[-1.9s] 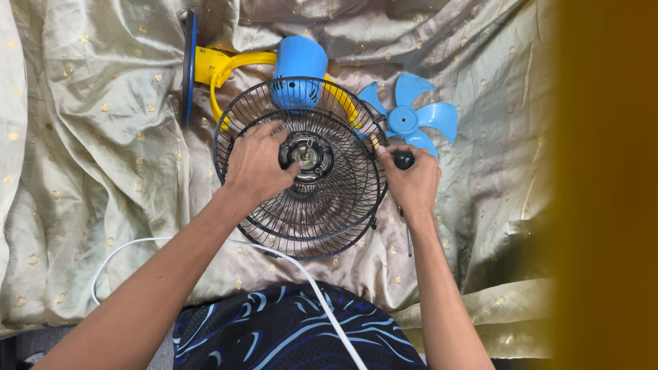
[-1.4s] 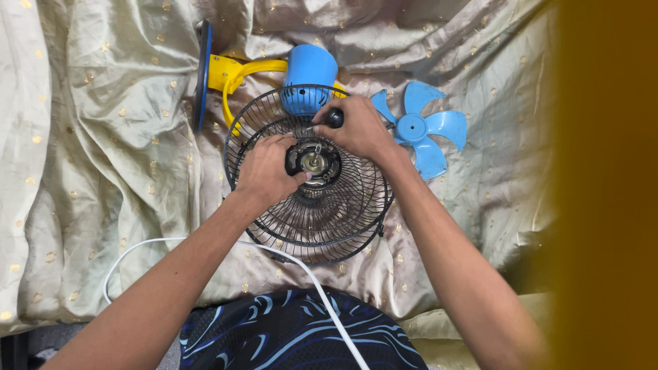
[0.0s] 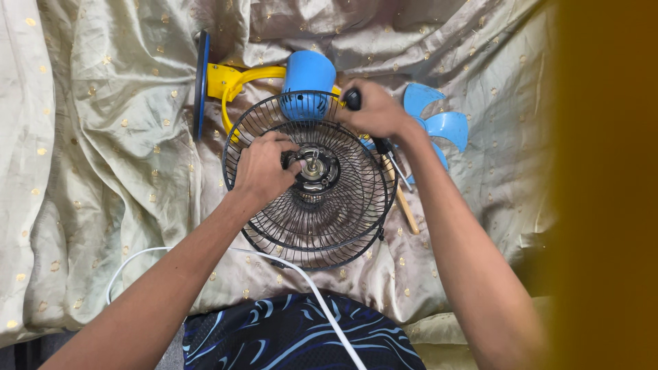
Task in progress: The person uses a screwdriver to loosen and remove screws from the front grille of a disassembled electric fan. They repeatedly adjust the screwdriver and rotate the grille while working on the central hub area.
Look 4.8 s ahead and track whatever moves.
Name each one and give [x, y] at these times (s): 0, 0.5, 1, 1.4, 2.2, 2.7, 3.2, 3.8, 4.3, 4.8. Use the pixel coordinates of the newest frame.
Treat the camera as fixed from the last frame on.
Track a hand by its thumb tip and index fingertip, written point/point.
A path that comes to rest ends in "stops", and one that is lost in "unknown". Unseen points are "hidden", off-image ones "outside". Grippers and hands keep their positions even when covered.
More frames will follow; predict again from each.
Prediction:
black-handled screwdriver: [378, 142] [389, 110] [347, 117] [340, 111] [336, 112] [332, 110] [317, 99] [310, 96] [308, 99] [307, 100]
right hand: [335, 119]/[345, 102] [380, 86]/[396, 46] [355, 102]/[386, 64] [342, 100]/[369, 61] [320, 94]/[363, 56] [321, 85]/[367, 63] [295, 76]/[337, 64] [302, 83]/[323, 49] [293, 89]/[316, 64] [290, 98]/[318, 65]

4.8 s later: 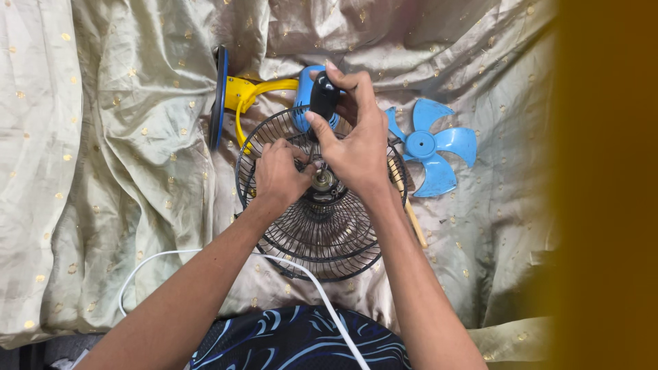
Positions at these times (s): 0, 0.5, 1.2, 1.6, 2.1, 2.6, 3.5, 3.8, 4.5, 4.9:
black-handled screwdriver: [319, 116] [327, 115] [325, 107] [328, 112] [320, 107] [319, 107] [311, 108] [313, 105] [327, 104] [321, 102]
right hand: [302, 114]/[330, 83] [306, 84]/[344, 84] [313, 92]/[341, 68] [307, 86]/[343, 73] [299, 95]/[327, 66] [301, 98]/[328, 71] [289, 96]/[314, 70] [297, 93]/[324, 58] [311, 92]/[347, 83] [301, 90]/[331, 72]

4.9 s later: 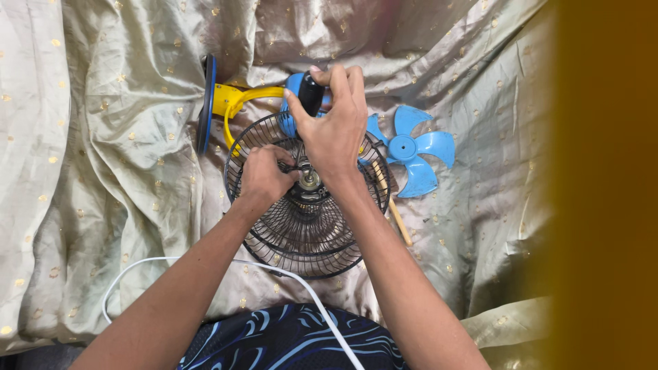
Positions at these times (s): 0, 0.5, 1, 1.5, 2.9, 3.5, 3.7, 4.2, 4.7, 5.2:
black-handled screwdriver: [307, 109] [303, 112] [296, 116] [290, 114] [305, 107] [291, 119] [288, 118] [309, 110] [335, 100] [356, 133]
left hand: [296, 178]/[288, 168] [294, 179]/[288, 168] [295, 180]/[289, 167] [296, 179]/[288, 168] [297, 178]/[293, 165] [297, 173]/[293, 168] [297, 174]/[293, 169] [296, 178]/[292, 165] [296, 177]/[292, 161] [319, 194]/[310, 164]
right hand: [289, 98]/[316, 82] [278, 99]/[311, 77] [275, 115]/[298, 86] [271, 116]/[288, 82] [288, 97]/[303, 81] [274, 118]/[275, 66] [272, 121]/[271, 71] [291, 86]/[322, 79] [322, 80]/[344, 43] [351, 113]/[374, 86]

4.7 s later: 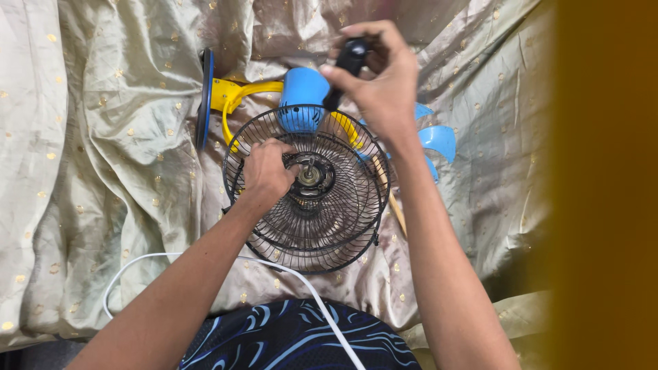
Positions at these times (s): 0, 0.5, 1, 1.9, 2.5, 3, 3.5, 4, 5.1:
black-handled screwdriver: [337, 90] [358, 124] [393, 130] [410, 208] [403, 228] [408, 229] [408, 223] [408, 222] [400, 243]
black rear fan grille with motor: [308, 175] [310, 176] [310, 172] [316, 168] [317, 169] [318, 166] [318, 159] [316, 158] [312, 172]
left hand: [297, 170]/[292, 153] [320, 186]/[311, 157] [322, 211]/[302, 150] [317, 208]/[311, 161] [240, 175]/[240, 170] [240, 161]/[244, 150] [242, 156]/[247, 143] [241, 156]/[244, 142] [263, 197]/[262, 176]
right hand: [324, 71]/[346, 32] [353, 104]/[376, 76] [409, 91]/[433, 71] [382, 178]/[399, 174] [380, 190]/[381, 175] [386, 191]/[387, 177] [387, 184]/[388, 174] [386, 184]/[387, 178] [370, 206]/[376, 213]

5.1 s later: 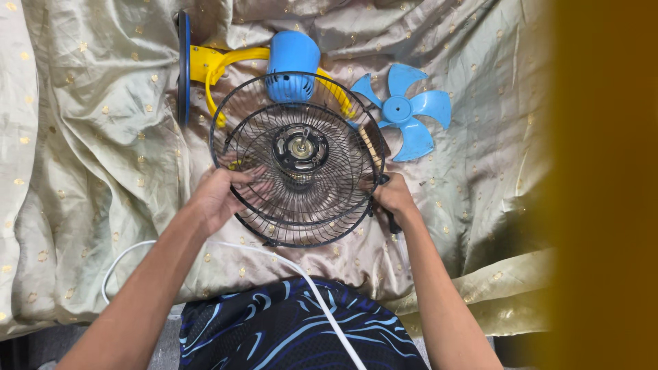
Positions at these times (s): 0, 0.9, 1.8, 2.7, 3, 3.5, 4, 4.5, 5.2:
black-handled screwdriver: [393, 218] [488, 133] [387, 187] [414, 206] [410, 198] [413, 192] [412, 176] [387, 175] [392, 178]
black rear fan grille with motor: [299, 148] [303, 126] [297, 160] [297, 163] [289, 162] [292, 164] stops
black front fan grille with logo badge: [298, 179] [393, 153] [350, 126] [358, 148] [341, 146] [314, 150] [306, 145] [290, 154] [294, 154]
left hand: [248, 178]/[246, 154] [244, 178]/[264, 147] [233, 185]/[254, 159] [232, 136]/[216, 132] [219, 132]/[207, 121] [226, 133]/[215, 118] [212, 131]/[207, 116] [205, 125]/[204, 118] [198, 145]/[200, 142]
right hand: [362, 181]/[368, 188] [459, 118]/[475, 124] [344, 168]/[351, 180] [381, 145]/[393, 158] [371, 142]/[388, 159] [368, 133]/[378, 143] [370, 116]/[378, 128] [348, 119]/[364, 129] [348, 130]/[361, 125]

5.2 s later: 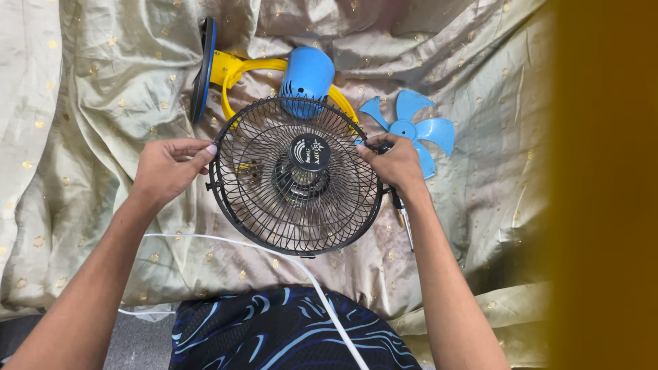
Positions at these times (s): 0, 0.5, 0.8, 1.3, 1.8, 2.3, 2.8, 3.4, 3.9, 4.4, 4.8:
black-handled screwdriver: [397, 198] [398, 201] [406, 196] [415, 189] [414, 174] [414, 169] [411, 171] [407, 171] [392, 147] [396, 158] [398, 165]
black front fan grille with logo badge: [304, 166] [305, 164] [306, 163] [311, 163] [314, 159] [314, 157] [306, 160] [311, 161] [308, 172] stops
left hand: [213, 150]/[215, 146] [213, 141]/[218, 140] [215, 138]/[217, 137] [218, 139]/[218, 137] [220, 138]/[223, 135] [213, 136]/[213, 135] [204, 146]/[208, 145] [208, 149]/[217, 149] [207, 161]/[210, 164] [288, 164]/[210, 146] [288, 170]/[213, 138]
right hand: [359, 149]/[371, 146] [359, 152]/[372, 149] [359, 152]/[373, 156] [363, 139]/[385, 161] [364, 129]/[379, 149] [365, 123]/[387, 143] [358, 128]/[379, 144] [362, 126]/[372, 146] [362, 136]/[373, 154] [368, 144]/[377, 160] [370, 148]/[379, 165]

